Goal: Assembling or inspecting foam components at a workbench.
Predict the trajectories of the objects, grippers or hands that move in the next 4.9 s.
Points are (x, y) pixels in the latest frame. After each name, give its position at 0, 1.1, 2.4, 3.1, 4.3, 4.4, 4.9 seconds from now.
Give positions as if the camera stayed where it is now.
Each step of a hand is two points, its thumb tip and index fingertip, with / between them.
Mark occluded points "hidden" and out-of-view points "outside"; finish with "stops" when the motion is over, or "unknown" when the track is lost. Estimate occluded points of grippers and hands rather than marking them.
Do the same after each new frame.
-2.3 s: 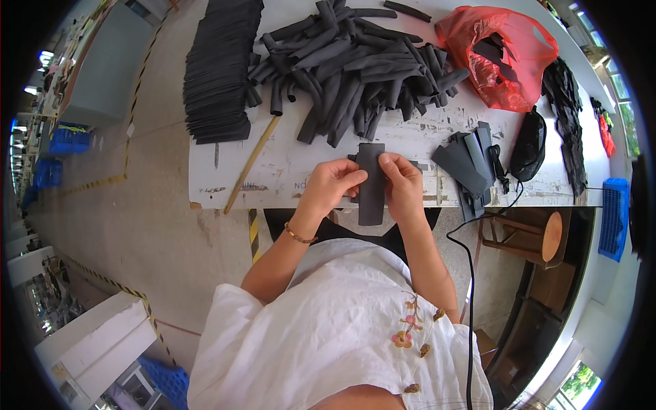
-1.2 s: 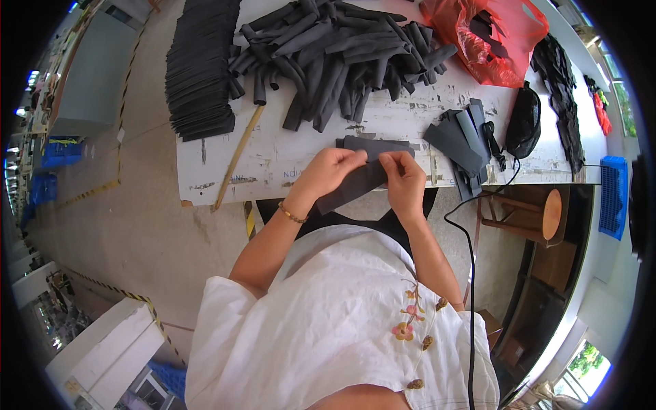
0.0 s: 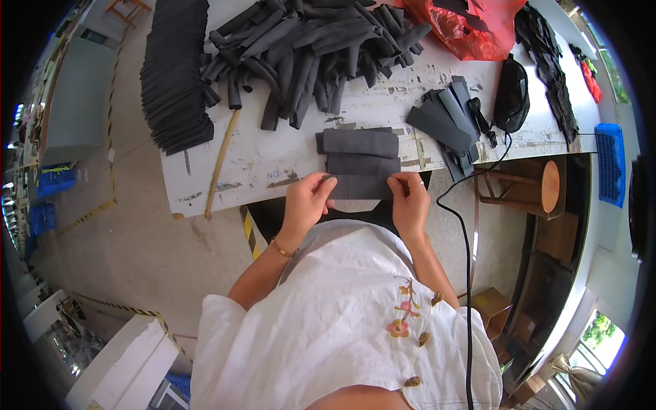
flat dark gray fabric sleeve: (361, 187) (349, 170) stops
dark gray fabric sleeve: hidden hidden (284, 106) (306, 105) (287, 116) (291, 124) (281, 118)
flat dark insert strip: (439, 128) (438, 126) (363, 153) (365, 155) (342, 141) (339, 140) (329, 142)
left hand: (334, 178)/(334, 184) (280, 88)/(276, 90) (291, 121)/(299, 110) (312, 114)/(318, 108) (328, 117)/(332, 105) (327, 116)/(338, 111) (319, 115)/(331, 118)
right hand: (393, 178)/(396, 176) (422, 140)/(430, 129) (355, 175)/(369, 163) (360, 174)/(368, 144) (341, 155)/(345, 125) (337, 154)/(343, 122) (346, 160)/(351, 147)

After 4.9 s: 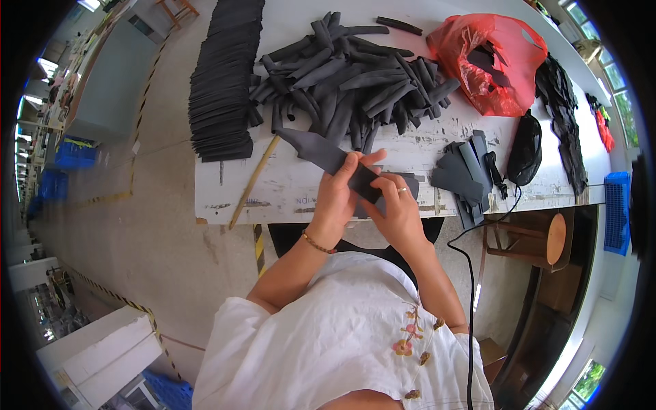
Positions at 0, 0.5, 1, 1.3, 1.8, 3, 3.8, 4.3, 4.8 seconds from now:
dark gray fabric sleeve: (321, 152) (318, 150) (336, 160) (333, 162) (340, 168) (348, 173) (353, 178) (357, 179) (367, 163)
flat dark insert strip: (363, 180) (354, 172) (333, 161) hidden hidden hidden hidden hidden hidden
left hand: (355, 155)/(365, 159) (333, 142)/(348, 139) (348, 154)/(367, 153) (342, 152)/(362, 149) (320, 152)/(325, 144) (310, 148)/(318, 148) (315, 152)/(320, 152) (321, 153)/(324, 155) (305, 145)/(317, 145)
right hand: (372, 198)/(379, 188) (379, 198)/(385, 195) (375, 193)/(378, 191) (382, 191)/(387, 185) (376, 179)/(378, 175) (376, 192)/(378, 187) (386, 182)/(387, 181) (386, 191)/(391, 180) (401, 192)/(405, 186)

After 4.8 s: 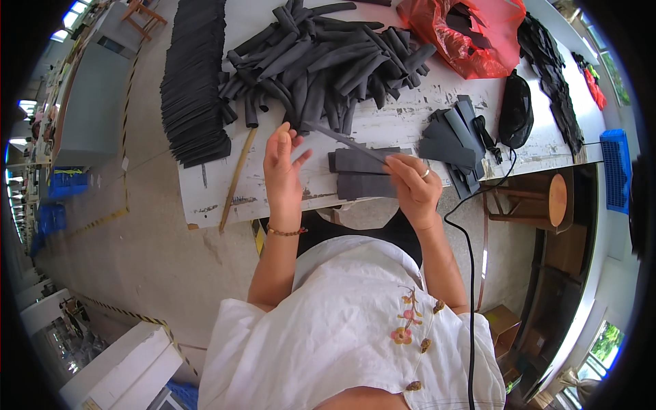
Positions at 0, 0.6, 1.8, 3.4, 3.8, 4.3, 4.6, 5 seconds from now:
dark gray fabric sleeve: (348, 142) (351, 161) (324, 161) (355, 173) (372, 167) stops
dark gray fabric sleeve: hidden hidden hidden hidden hidden (304, 111) (307, 123) (299, 125)
left hand: (280, 134)/(294, 132) (305, 139)/(308, 130) (341, 159)/(346, 163) (342, 169)/(338, 168) (319, 102)/(306, 99) (291, 108)/(298, 111) (304, 126)/(308, 113) (299, 121)/(308, 119)
right hand: (387, 169)/(389, 161) (399, 157)/(393, 153) (385, 167)/(381, 166) (403, 171)/(405, 162) (438, 154)/(444, 137) (443, 169)/(445, 150) (448, 158)/(448, 149) (452, 151)/(455, 140)

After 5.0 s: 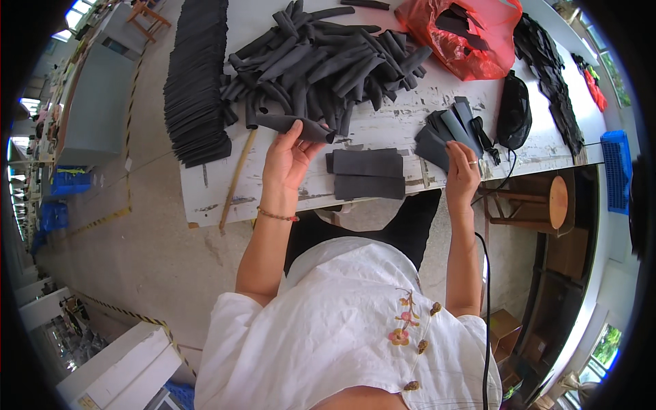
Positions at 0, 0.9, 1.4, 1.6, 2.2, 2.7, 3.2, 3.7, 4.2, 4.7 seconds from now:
dark gray fabric sleeve: (296, 127) (312, 130) (308, 130) (283, 134) (278, 135) (271, 136) (294, 144) (299, 147) stops
flat dark insert strip: (440, 155) (368, 149) (349, 142) (327, 157) (307, 155) (298, 158) (266, 151) hidden hidden hidden
left hand: (296, 123)/(306, 121) (320, 130)/(322, 117) (329, 135)/(316, 113) (330, 131)/(330, 115) (317, 131)/(334, 130) (309, 129)/(326, 128) (330, 145)/(349, 143) (295, 136)/(320, 129) stops
right hand: (448, 151)/(450, 141) (378, 155)/(376, 143) (362, 157)/(362, 135) (346, 169)/(353, 139) (357, 179)/(361, 164) (359, 178)/(365, 163) (352, 176)/(352, 172) (353, 178)/(358, 172) (352, 177)/(353, 170) (348, 174)/(350, 168)

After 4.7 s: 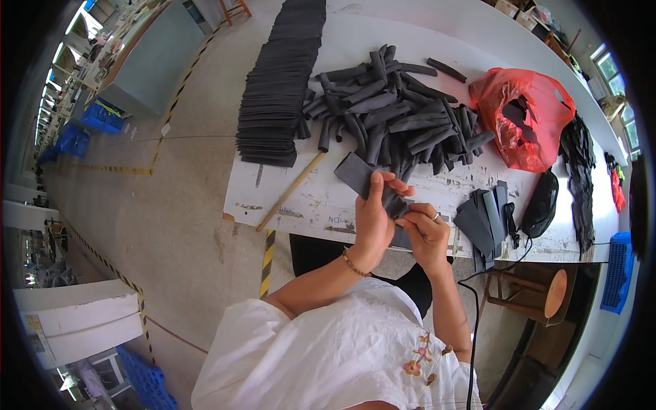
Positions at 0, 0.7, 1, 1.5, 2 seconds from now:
dark gray fabric sleeve: (370, 183) (376, 184) (393, 183) (396, 192) (399, 200)
left hand: (374, 175)/(392, 178) (370, 164)/(387, 166) (374, 164)/(392, 163) (382, 180)/(385, 176) (374, 170)/(384, 169)
right hand: (401, 223)/(405, 218) (411, 199)/(406, 199) (412, 214)/(418, 207) (432, 205)/(423, 199) (443, 210)/(429, 208)

